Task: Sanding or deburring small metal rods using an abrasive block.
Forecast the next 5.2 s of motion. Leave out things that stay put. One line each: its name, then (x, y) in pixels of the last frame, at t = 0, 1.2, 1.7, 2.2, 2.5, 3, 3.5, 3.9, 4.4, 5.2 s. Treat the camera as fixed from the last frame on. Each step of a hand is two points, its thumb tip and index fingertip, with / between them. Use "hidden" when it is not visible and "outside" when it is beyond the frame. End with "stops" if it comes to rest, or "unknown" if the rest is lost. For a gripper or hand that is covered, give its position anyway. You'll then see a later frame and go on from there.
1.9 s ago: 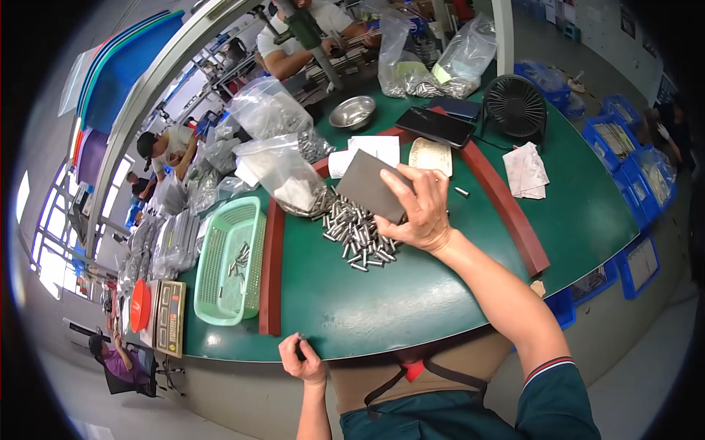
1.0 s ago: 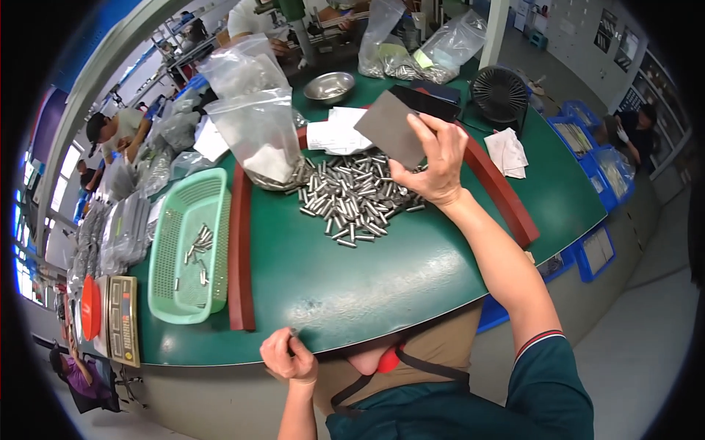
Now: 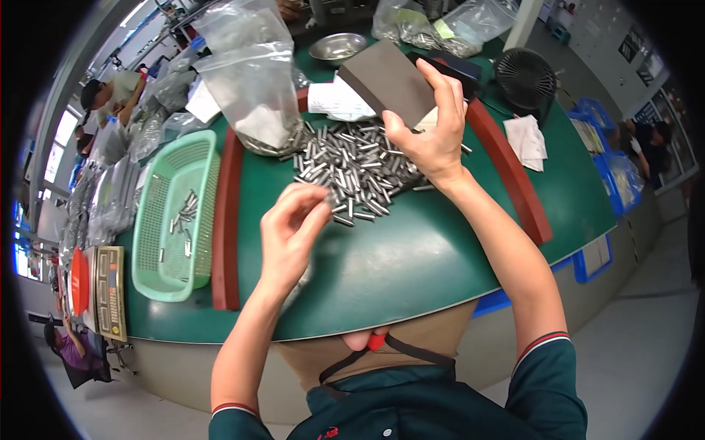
gray-brown abrasive block: (388, 85) (316, 169) (317, 174) (362, 127) (316, 180) (311, 187) (374, 125) (322, 174) (311, 194) (313, 187)
left hand: (324, 213)/(325, 203) (331, 201)/(335, 197) (327, 195)/(332, 191) (321, 194)/(326, 195) (320, 196)/(326, 191) (325, 197)/(334, 197) (329, 200)/(342, 202) (318, 197)/(323, 185) (320, 195)/(326, 190) (319, 193)/(328, 195)
right hand: (382, 121)/(414, 66) (339, 204)/(337, 138) (339, 212)/(342, 141) (366, 161)/(389, 108) (338, 213)/(335, 152) (336, 223)/(336, 150) (377, 165)/(404, 114) (340, 213)/(348, 149) (335, 232)/(336, 162) (339, 209)/(343, 145)

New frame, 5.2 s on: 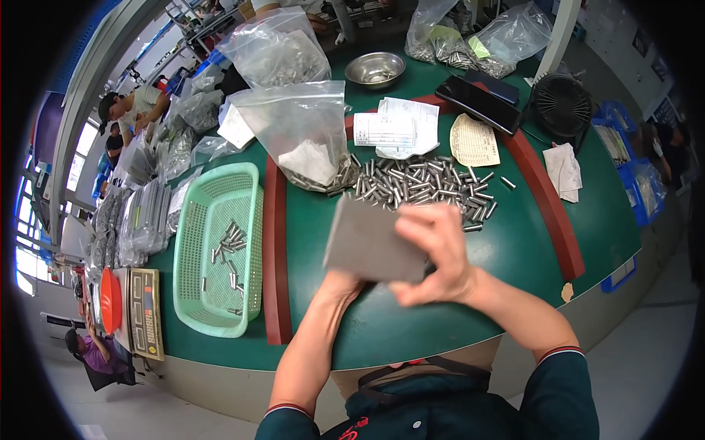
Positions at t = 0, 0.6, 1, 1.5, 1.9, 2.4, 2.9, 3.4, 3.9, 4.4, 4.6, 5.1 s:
gray-brown abrasive block: (376, 241) (365, 256) (419, 171) (389, 218) (376, 229) (378, 245) (395, 219) (419, 180) (391, 268) (414, 274) stops
small metal rod: hidden hidden (374, 242) hidden hidden hidden hidden (365, 230) (286, 233) (314, 232) (319, 232) (314, 229)
crumpled white tissue: (563, 172) (563, 172) (563, 172) (563, 172) (563, 172) (563, 172) (563, 172) (563, 172) (563, 172) (567, 165) (557, 178) (594, 199)
left hand: (373, 235)/(381, 236) (360, 231)/(371, 230) (361, 229)/(365, 235) (355, 226)/(367, 218) (366, 233)/(370, 224) (361, 231)/(355, 211) (364, 232)/(343, 203) (366, 237)/(348, 204) (292, 232)/(273, 198) (315, 233)/(298, 197) (318, 233)/(301, 198) (314, 228)/(296, 198)
right hand: (397, 258)/(407, 204) (405, 246)/(419, 192) (422, 219)/(448, 163) (405, 258)/(422, 200) (402, 248)/(416, 185) (407, 261)/(418, 199) (409, 255)/(433, 192) (413, 226)/(440, 165) (411, 296)/(397, 241) (549, 181)/(552, 161) (552, 189)/(550, 169) (577, 159)/(586, 152)

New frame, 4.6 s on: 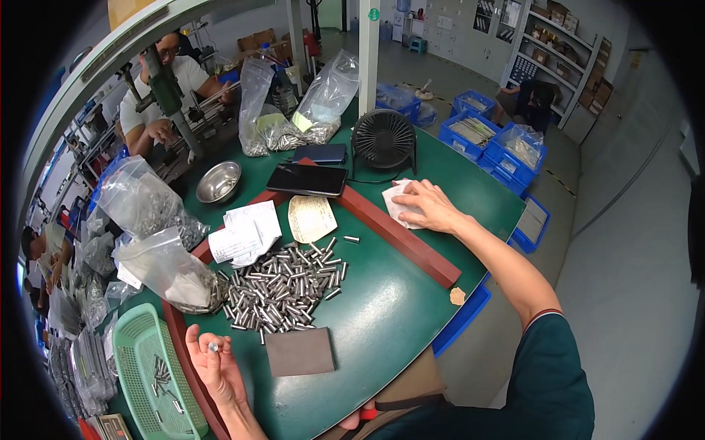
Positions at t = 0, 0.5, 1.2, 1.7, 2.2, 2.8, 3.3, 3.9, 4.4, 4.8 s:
gray-brown abrasive block: (300, 352) (300, 352) (300, 352) (300, 352) (300, 352) (300, 352) (300, 352) (300, 352) (295, 351) (291, 336)
small metal rod: (214, 346) (211, 345) (216, 344) (218, 342) (214, 350) (212, 360) (207, 366) (221, 350) (222, 325) (227, 325)
crumpled white tissue: (405, 205) (447, 201) stops
left hand: (211, 348)/(191, 323) (208, 345)/(189, 324) (213, 344)/(196, 322) (213, 343)/(197, 322) (213, 347)/(195, 326) (209, 359)/(191, 332) (203, 365)/(188, 336) (217, 349)/(207, 333) (219, 335)/(216, 325) (222, 334)/(223, 325)
right hand: (406, 216)/(397, 199) (423, 174)/(431, 163) (408, 176)/(416, 178) (410, 174)/(418, 176) (398, 165)/(410, 156) (405, 155)/(410, 155) (498, 208)/(500, 208) (534, 237)/(535, 247) (310, 372)/(279, 330) (315, 358)/(288, 316)

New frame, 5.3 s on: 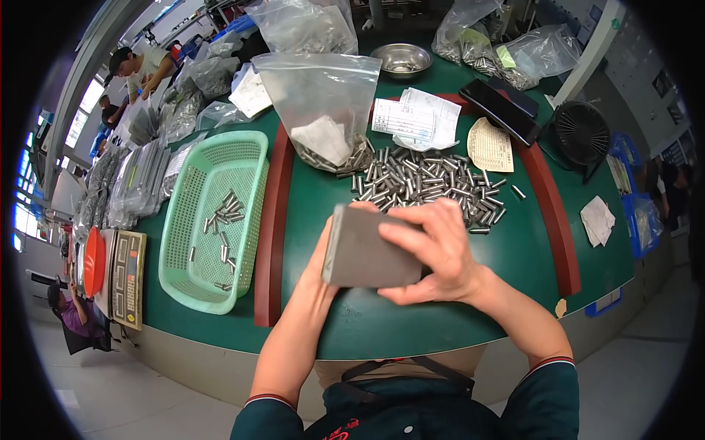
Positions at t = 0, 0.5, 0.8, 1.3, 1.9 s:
gray-brown abrasive block: (373, 249) (426, 171) (449, 159) (439, 171) (440, 167)
small metal rod: (363, 208) (372, 219) (365, 226) (361, 210) (372, 218)
left hand: (363, 212)/(372, 206) (361, 214)/(369, 211) (358, 220)/(361, 225) (349, 210)/(353, 215) (365, 211)/(378, 222)
right hand: (394, 261)/(398, 202) (414, 214)/(437, 155) (436, 197)/(461, 154) (433, 206)/(455, 162) (417, 211)/(446, 157)

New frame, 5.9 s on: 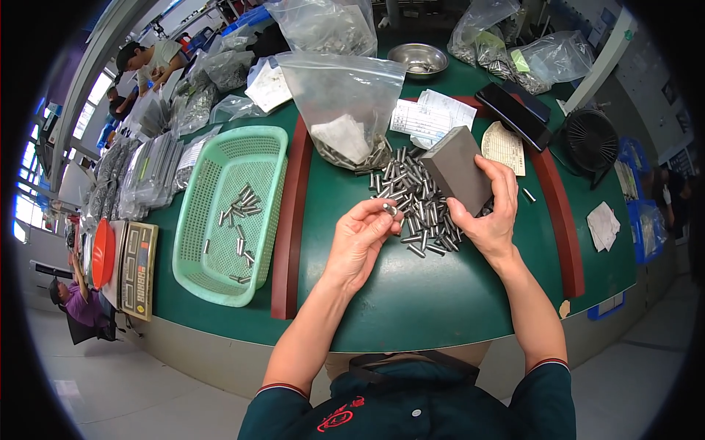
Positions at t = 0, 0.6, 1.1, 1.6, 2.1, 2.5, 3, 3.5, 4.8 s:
gray-brown abrasive block: hidden (442, 184) (444, 182) (437, 190) (428, 206) (426, 210) (424, 213) (425, 215) (429, 212)
small metal rod: (390, 209) (380, 202) (378, 200) (379, 205) (380, 209) (382, 214) (383, 220) (381, 219) (387, 217)
left hand: (384, 217)/(387, 202) (378, 210)/(377, 196) (375, 205)/(379, 198) (380, 210)/(372, 204) (381, 214)/(369, 210) (383, 217)/(374, 215) (386, 223)/(381, 223) (383, 221)/(375, 221) (394, 222)/(386, 219)

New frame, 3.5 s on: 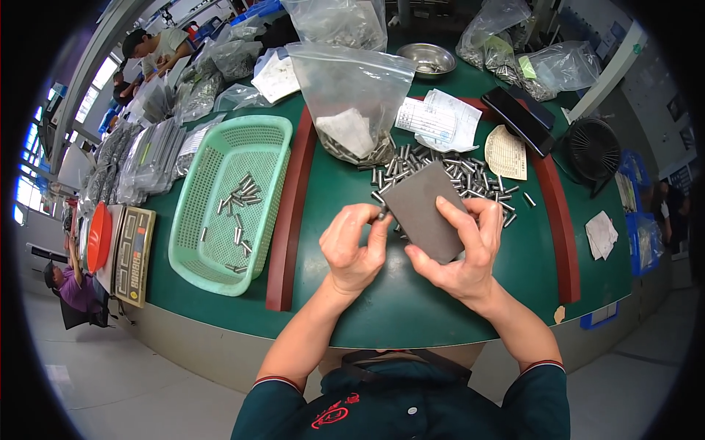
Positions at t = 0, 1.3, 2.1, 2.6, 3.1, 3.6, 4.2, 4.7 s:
gray-brown abrasive block: (426, 212) (431, 209) (433, 198) (435, 209) (432, 206) (432, 204) (441, 204) (432, 206)
small metal rod: (382, 213) (388, 213) (406, 225) (388, 211) (399, 223) (404, 227) (390, 213) (401, 222)
left hand: (384, 216)/(376, 215) (394, 218)/(387, 214) (395, 221)/(389, 218) (386, 215)/(376, 214) (399, 225)/(396, 223) (403, 232)/(401, 229) (389, 217)/(381, 215) (396, 225)/(395, 223)
right hand: (413, 246)/(441, 197) (417, 240)/(445, 194) (420, 235)/(447, 191) (422, 246)/(447, 198) (422, 242)/(447, 194) (421, 235)/(447, 193) (426, 241)/(452, 196) (421, 242)/(446, 195)

